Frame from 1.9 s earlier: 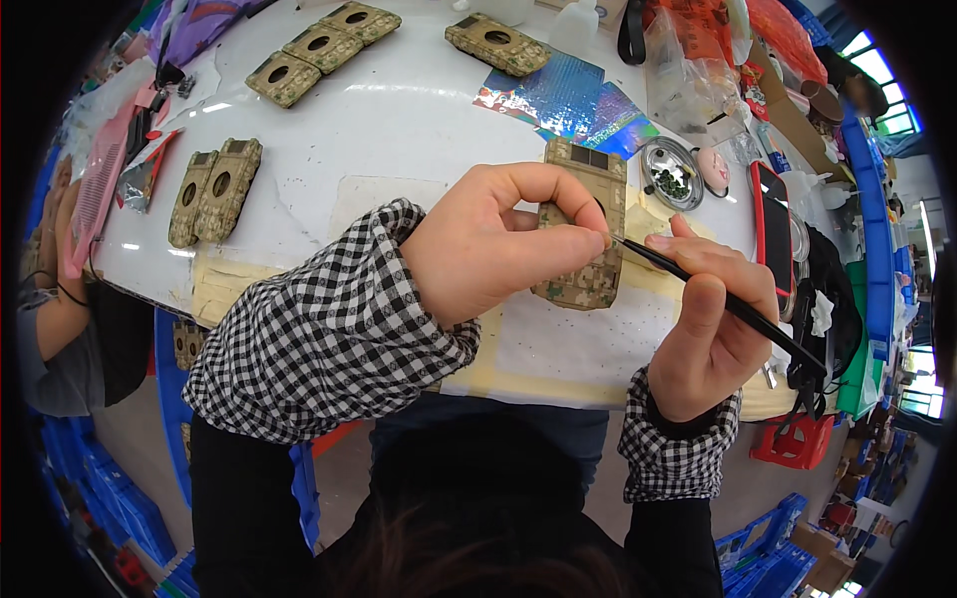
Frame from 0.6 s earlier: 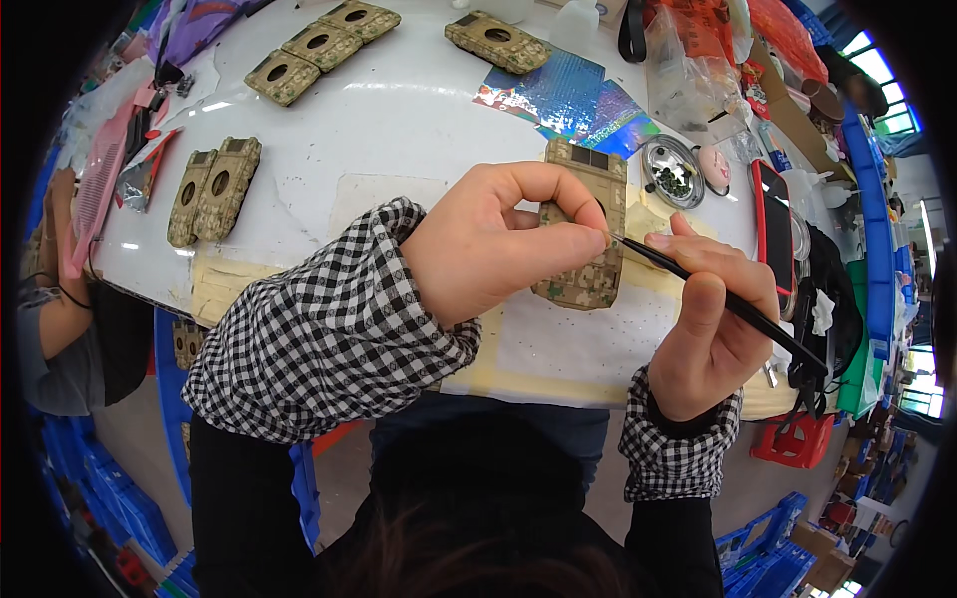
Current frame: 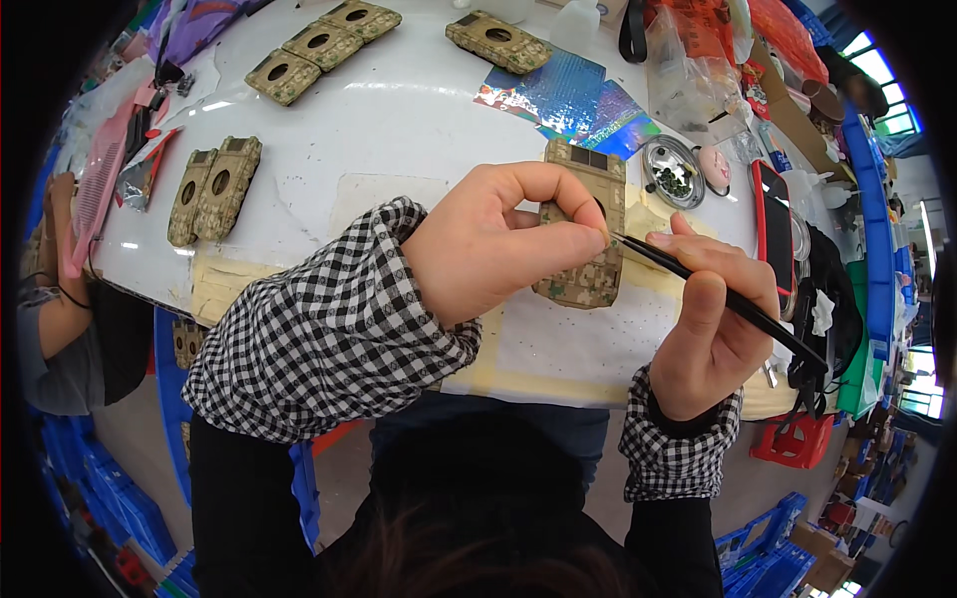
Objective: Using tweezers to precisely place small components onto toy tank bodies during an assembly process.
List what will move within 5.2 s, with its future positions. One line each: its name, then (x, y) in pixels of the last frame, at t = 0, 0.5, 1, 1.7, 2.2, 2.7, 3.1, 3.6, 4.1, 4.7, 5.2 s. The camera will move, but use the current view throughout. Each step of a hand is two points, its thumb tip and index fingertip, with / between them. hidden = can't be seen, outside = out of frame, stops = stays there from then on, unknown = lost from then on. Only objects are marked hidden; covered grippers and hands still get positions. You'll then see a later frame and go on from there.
camouflage toy tank body: (582, 223) (580, 222) (579, 221) (580, 205) (580, 196) (589, 205) (587, 210) (593, 216) stops
black tweezers: (724, 295) (723, 296) (729, 290) (728, 287) (727, 282) (748, 280) (730, 297) (722, 300) (719, 300) (727, 294) (705, 312)
right hand: (698, 277)/(687, 255) (687, 276)/(685, 255) (705, 273)/(698, 248) (699, 273)/(693, 239) (719, 272)/(701, 230) (767, 283)/(740, 207) (730, 277)/(699, 231) (696, 282)/(701, 236) (684, 287)/(691, 239) (701, 277)/(700, 235) (643, 275)/(676, 252)

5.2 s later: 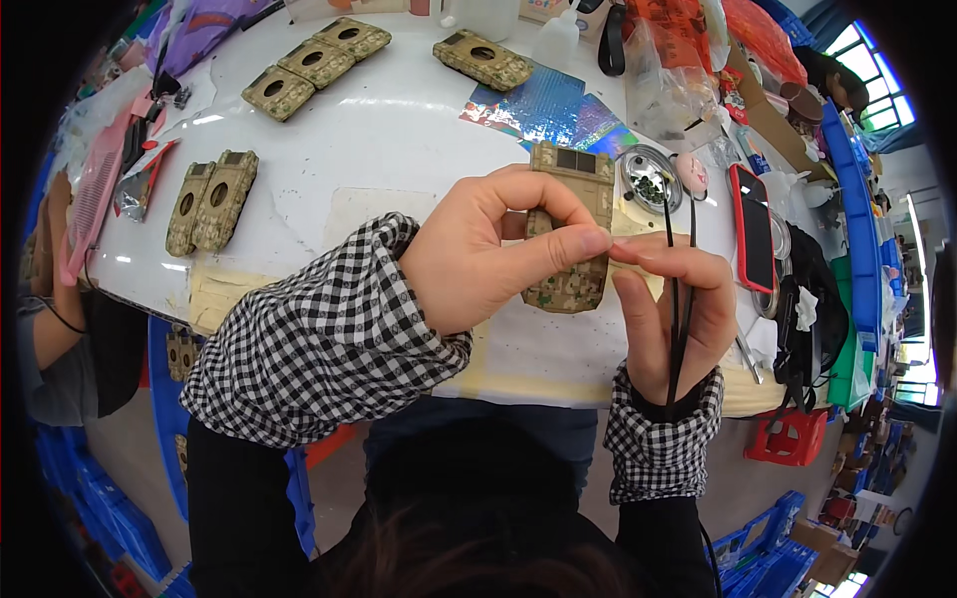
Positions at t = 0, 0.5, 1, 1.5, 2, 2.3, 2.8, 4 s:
camouflage toy tank body: (568, 227) (568, 227) (568, 232) (565, 208) stops
black tweezers: (680, 306) (708, 309) (680, 308) (708, 278) (693, 255) (692, 252) stops
left hand: (587, 242)/(587, 238) (581, 202)/(589, 233) (578, 207)/(584, 231) (578, 212)/(581, 214) (572, 221)/(579, 215) stops
right hand: (620, 275)/(649, 252) (714, 307)/(695, 223) (643, 300)/(652, 242) (720, 277)/(673, 236) (730, 246)/(653, 222) (726, 238)/(649, 218) (722, 237)/(646, 217) (718, 235)/(643, 215)

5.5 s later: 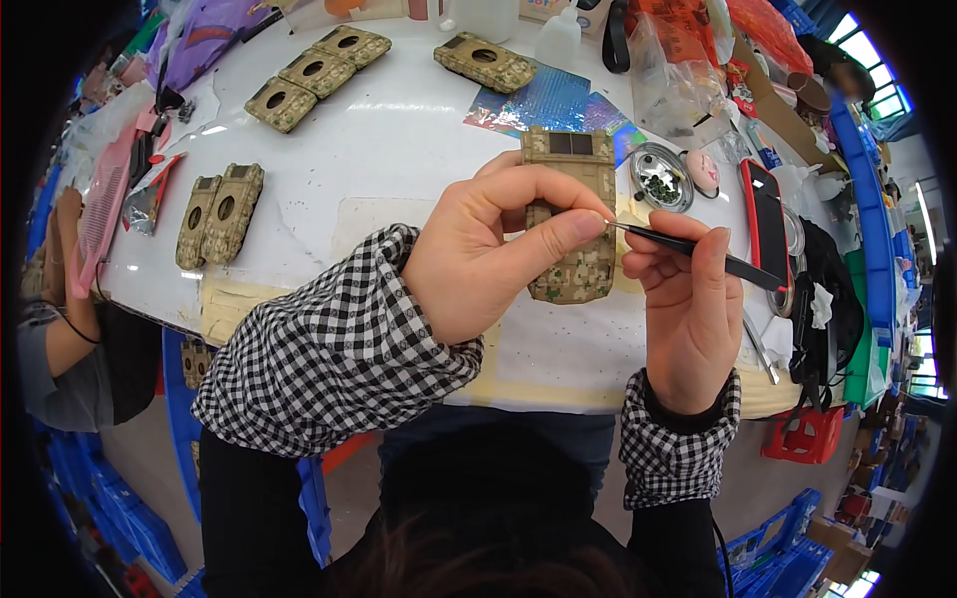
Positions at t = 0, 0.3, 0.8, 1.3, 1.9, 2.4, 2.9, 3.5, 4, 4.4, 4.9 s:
camouflage toy tank body: (570, 215) (571, 216) (574, 231) (578, 231) (580, 245) (579, 246) (582, 249) (575, 257) stops
black tweezers: (700, 251) (702, 253) (709, 262) (712, 275) (708, 313) (706, 314) (704, 316) (651, 362) (650, 363) (692, 341) (706, 332)
left hand: (578, 227)/(585, 218) (579, 228)/(586, 218) (588, 220)/(606, 226) (589, 221)/(612, 224) (588, 215)/(613, 226) (587, 216)/(612, 227) (588, 219)/(615, 228) (576, 232)/(595, 250) (587, 227)/(595, 243) stops
right hand: (729, 237)/(653, 219) (732, 237)/(655, 219) (739, 250)/(668, 222) (729, 262)/(664, 229) (684, 302)/(663, 248) (670, 302)/(660, 246) (671, 304)/(657, 248) (606, 332)/(617, 289) (600, 328)/(612, 279) (624, 335)/(647, 263) (658, 316)/(675, 275)

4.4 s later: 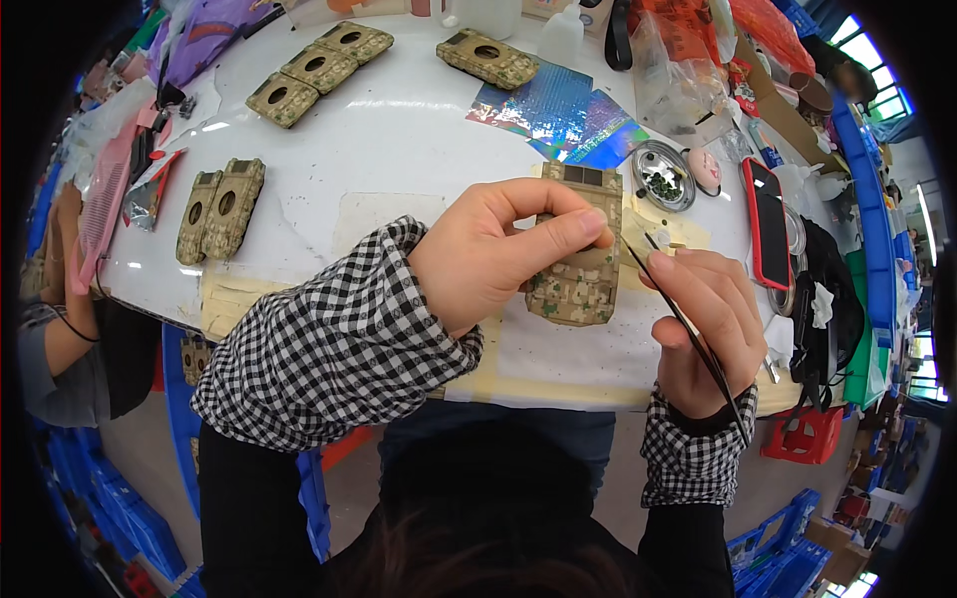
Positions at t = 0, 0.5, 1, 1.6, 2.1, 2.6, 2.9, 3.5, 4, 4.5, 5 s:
camouflage toy tank body: (576, 244) (578, 246) (579, 238) (591, 228) (597, 234) (597, 235) (598, 235) (591, 240) (586, 243) stops
black tweezers: (697, 338) (711, 329) (717, 306) (745, 335) (713, 303) (710, 301) (717, 305) (710, 288) (747, 318) (726, 364) (708, 350)
thin needle applicator: hidden hidden (687, 245) (702, 248) (639, 242) (639, 242) (641, 243) (682, 238) (675, 242) stops
left hand: (591, 218)/(600, 237) (593, 216)/(605, 241) (577, 218)/(608, 218) (580, 206)/(613, 193) (585, 205)/(618, 195) unknown
right hand: (629, 331)/(653, 259) (662, 313)/(680, 272) (694, 255)/(706, 236) (714, 263)/(727, 251) (681, 262)/(671, 247) (665, 262)/(668, 245) (687, 259)/(681, 244) (692, 242)/(705, 235) (768, 319)/(763, 231) (692, 354)/(694, 333) (682, 339)/(676, 332)

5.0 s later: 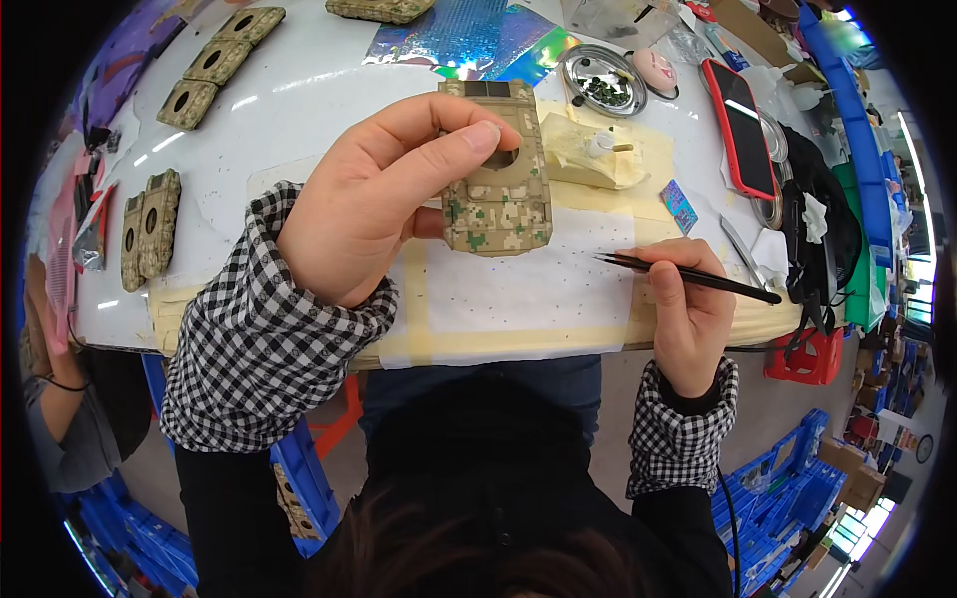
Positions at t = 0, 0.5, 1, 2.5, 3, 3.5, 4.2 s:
black tweezers: (688, 274) (680, 269) (680, 264) (666, 256) (696, 252) (687, 248) (703, 250)
right hand: (653, 263)/(645, 256) (643, 260)/(634, 258) (638, 255)/(630, 249) (625, 249)/(619, 241) (668, 237)/(651, 235) (655, 235)/(643, 231) (683, 236)/(666, 229)

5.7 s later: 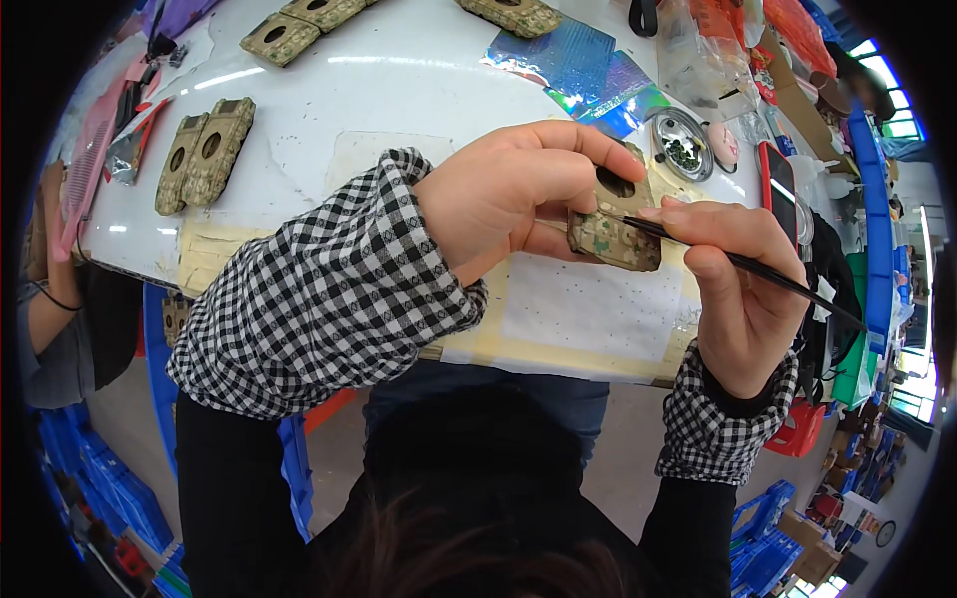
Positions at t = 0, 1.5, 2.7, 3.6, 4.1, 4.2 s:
black tweezers: (740, 262) (740, 261) (737, 263) (776, 270) (788, 260) (778, 266)
right hand: (672, 257)/(679, 225) (673, 257)/(680, 223) (667, 260)/(675, 228) (736, 271)/(730, 225) (768, 260)/(753, 217) (740, 266)/(733, 221)

